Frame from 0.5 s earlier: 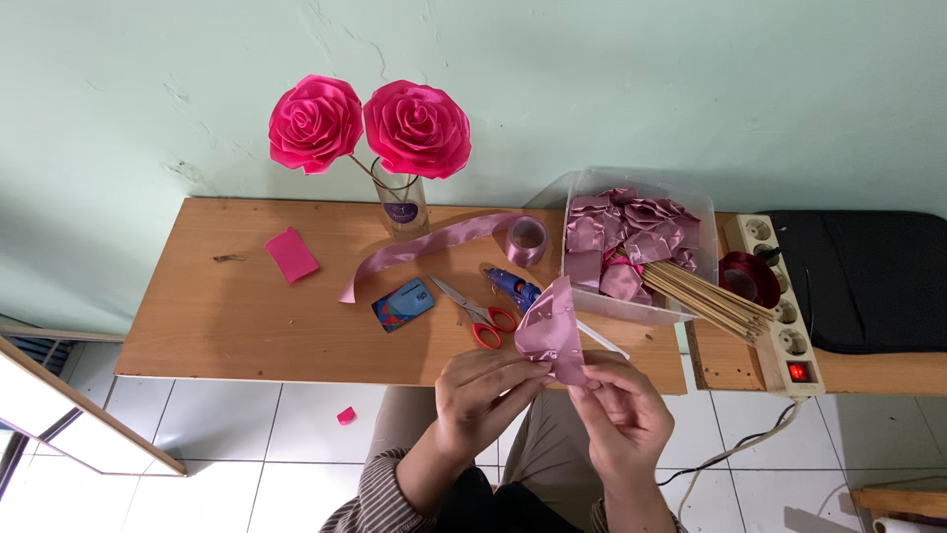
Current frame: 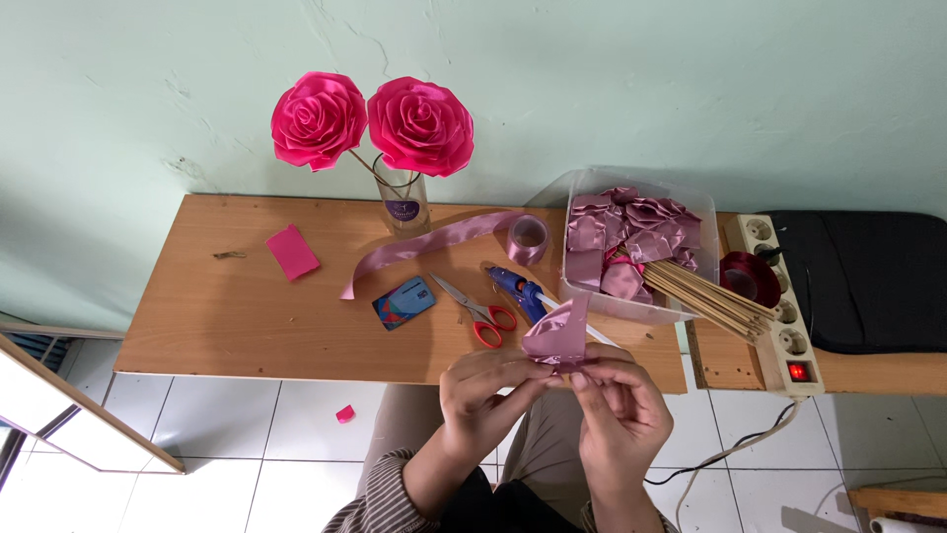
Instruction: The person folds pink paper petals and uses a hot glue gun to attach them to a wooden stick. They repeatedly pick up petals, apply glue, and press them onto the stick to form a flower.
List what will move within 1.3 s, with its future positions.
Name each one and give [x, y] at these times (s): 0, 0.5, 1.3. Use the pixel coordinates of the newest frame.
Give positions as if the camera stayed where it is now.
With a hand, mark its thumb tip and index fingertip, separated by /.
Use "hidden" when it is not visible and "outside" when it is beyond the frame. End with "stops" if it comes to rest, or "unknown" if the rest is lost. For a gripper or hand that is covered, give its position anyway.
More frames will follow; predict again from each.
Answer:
mauve satin ribbon petal: [558, 335] [564, 341] [556, 370]
left hand: [556, 380]/[547, 370] [554, 369]/[522, 361] [515, 363]/[518, 370]
right hand: [576, 375]/[585, 374] [573, 368]/[606, 362] [666, 407]/[603, 337]

